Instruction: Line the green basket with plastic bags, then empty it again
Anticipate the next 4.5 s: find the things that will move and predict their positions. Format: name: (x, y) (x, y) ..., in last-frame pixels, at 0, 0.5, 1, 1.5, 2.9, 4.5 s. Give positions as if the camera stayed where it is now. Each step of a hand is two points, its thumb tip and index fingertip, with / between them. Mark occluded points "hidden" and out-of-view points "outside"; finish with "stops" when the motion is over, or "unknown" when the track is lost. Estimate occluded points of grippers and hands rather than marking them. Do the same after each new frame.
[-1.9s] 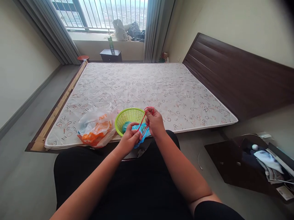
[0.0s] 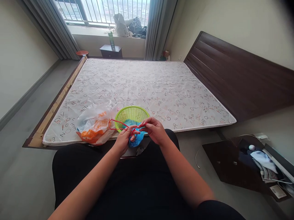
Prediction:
blue drawstring trash bag: (135, 133) (134, 132) (131, 134) (132, 132) (135, 128) (55, 124)
left hand: (133, 126)/(137, 126) (132, 126)/(131, 130) (135, 131)/(135, 140) (132, 136)/(133, 134) (128, 139)/(130, 136) (55, 106)/(47, 101)
right hand: (144, 124)/(145, 125) (141, 141)/(140, 142) (135, 135)/(131, 134) (135, 134)/(136, 134) (159, 113)/(156, 116) (146, 138)/(145, 133)

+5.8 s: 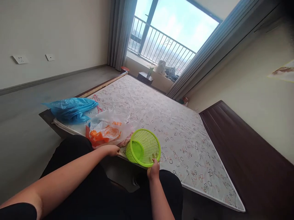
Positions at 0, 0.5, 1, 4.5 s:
green plastic basket: (143, 148) (145, 146) (147, 144) (142, 166)
pink cloth: (126, 141) (127, 133) (140, 113) (136, 168)
left hand: (121, 156)/(118, 154) (128, 140)/(128, 135) (135, 108)/(135, 107) (135, 153)/(143, 147)

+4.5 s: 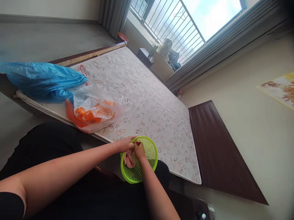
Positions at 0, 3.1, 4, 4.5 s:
green plastic basket: (140, 160) (142, 144) stops
pink cloth: (130, 158) (126, 120) stops
left hand: (134, 147)/(141, 140) (133, 139)/(136, 130) stops
right hand: (134, 142)/(131, 142) (163, 161)/(161, 161) (161, 161)/(160, 161) (161, 160)/(160, 158)

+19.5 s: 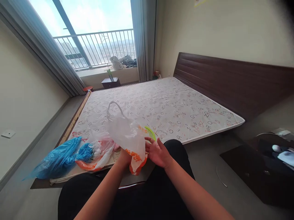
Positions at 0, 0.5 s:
white and orange plastic bag: (119, 126) (139, 122)
right hand: (153, 140)/(143, 140) (159, 128)/(160, 129)

